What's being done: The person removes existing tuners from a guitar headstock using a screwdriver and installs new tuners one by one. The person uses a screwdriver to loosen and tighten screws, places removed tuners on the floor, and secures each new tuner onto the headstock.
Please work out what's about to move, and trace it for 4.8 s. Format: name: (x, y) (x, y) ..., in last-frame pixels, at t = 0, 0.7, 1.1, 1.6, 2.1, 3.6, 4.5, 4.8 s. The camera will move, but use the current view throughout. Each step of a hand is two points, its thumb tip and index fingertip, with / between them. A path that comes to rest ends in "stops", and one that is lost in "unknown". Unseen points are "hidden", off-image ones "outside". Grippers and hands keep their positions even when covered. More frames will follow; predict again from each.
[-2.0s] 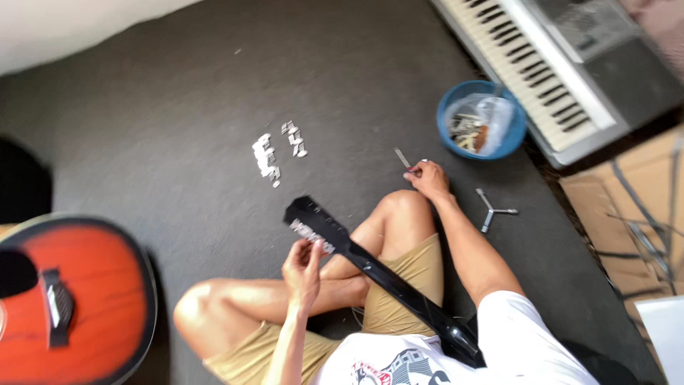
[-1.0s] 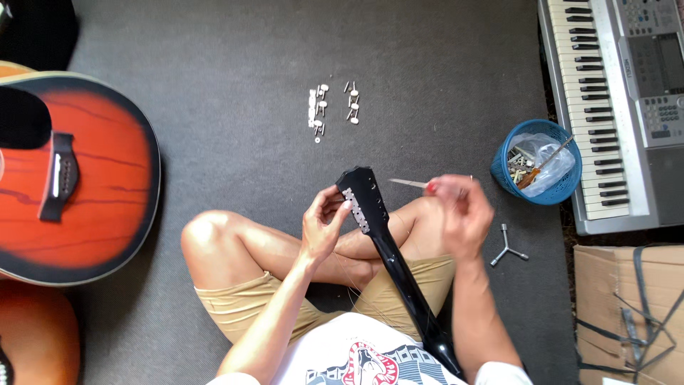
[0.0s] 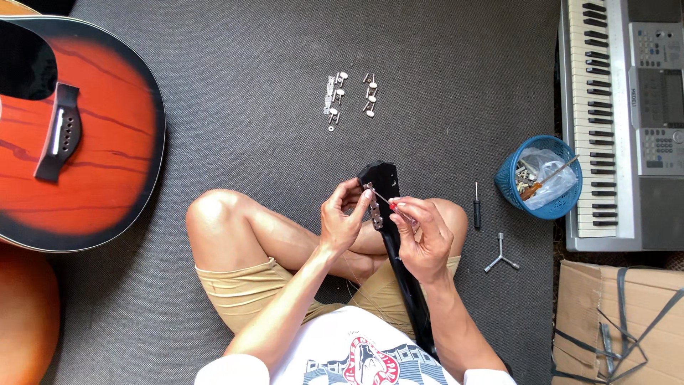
red-handled screwdriver: (390, 204) (381, 204) hidden hidden hidden (373, 204) (370, 210) (373, 212)
black guitar: (407, 282) (406, 288) (383, 179) (381, 179) (378, 180) (394, 291) stops
right hand: (392, 213)/(395, 205) (386, 219)/(382, 205) (396, 214)/(370, 218) (402, 211)/(379, 229) (399, 217)/(385, 234) (375, 211)/(383, 206) (369, 217)/(371, 200) (373, 216)/(372, 199)

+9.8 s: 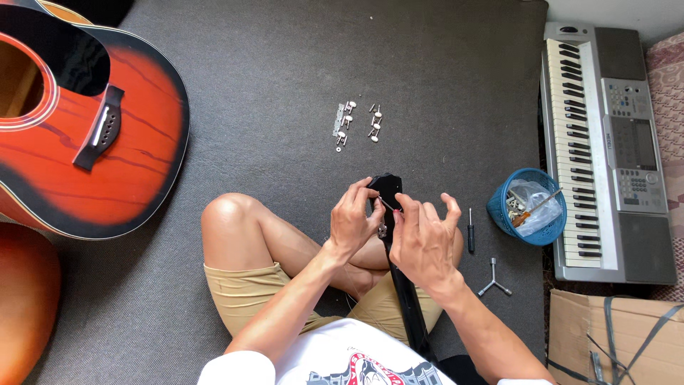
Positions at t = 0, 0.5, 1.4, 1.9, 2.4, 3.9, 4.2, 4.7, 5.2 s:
red-handled screwdriver: (394, 212) (394, 213) (392, 212) (394, 213) (396, 213) (394, 214) (394, 213) (417, 218) (469, 202)
right hand: (398, 213)/(396, 194) (393, 215)/(397, 193) (395, 216)/(393, 210) (388, 216)/(394, 206) (400, 217)/(395, 205) (387, 218)/(392, 201) (394, 216)/(393, 200) (426, 228)/(419, 213) (477, 215)/(468, 203)

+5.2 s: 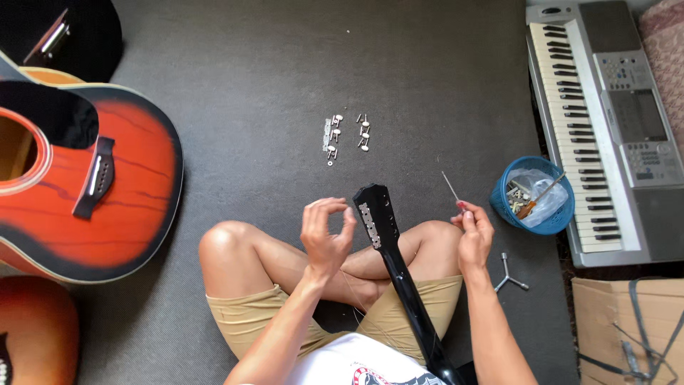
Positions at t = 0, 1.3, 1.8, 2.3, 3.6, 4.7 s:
red-handled screwdriver: (458, 201) (454, 202) (457, 202) (427, 231) (390, 252) (374, 254)
black guitar: (408, 293) (408, 293) (408, 293) (407, 300) (419, 325) (420, 322)
left hand: (348, 210)/(347, 210) (375, 144)/(372, 144) (350, 173)/(350, 176) (369, 232)/(362, 214) (370, 238)/(369, 227) (370, 239)/(369, 226)
right hand: (469, 214)/(458, 203) (456, 205)/(455, 208) (458, 205)/(458, 204) (430, 235)/(427, 223) (393, 258)/(391, 256) (383, 266)/(378, 253)

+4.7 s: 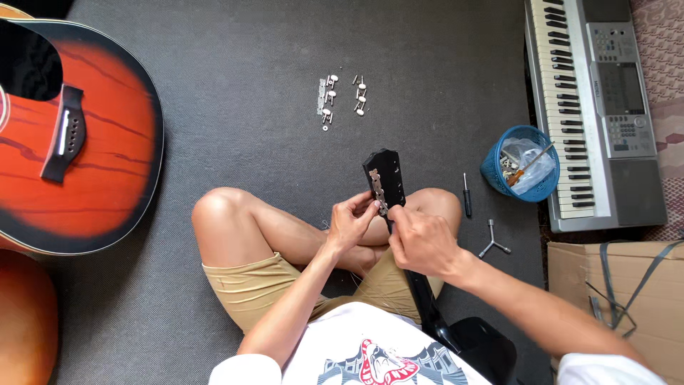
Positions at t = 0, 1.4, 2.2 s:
red-handled screwdriver: (389, 218) (413, 215) hidden
black guitar: (418, 284) (420, 288) (402, 259)
left hand: (378, 203)/(375, 191) (381, 202)/(387, 203) (379, 205)/(380, 202)
right hand: (399, 229)/(394, 217) (413, 222)/(412, 207) (417, 225)/(417, 213)

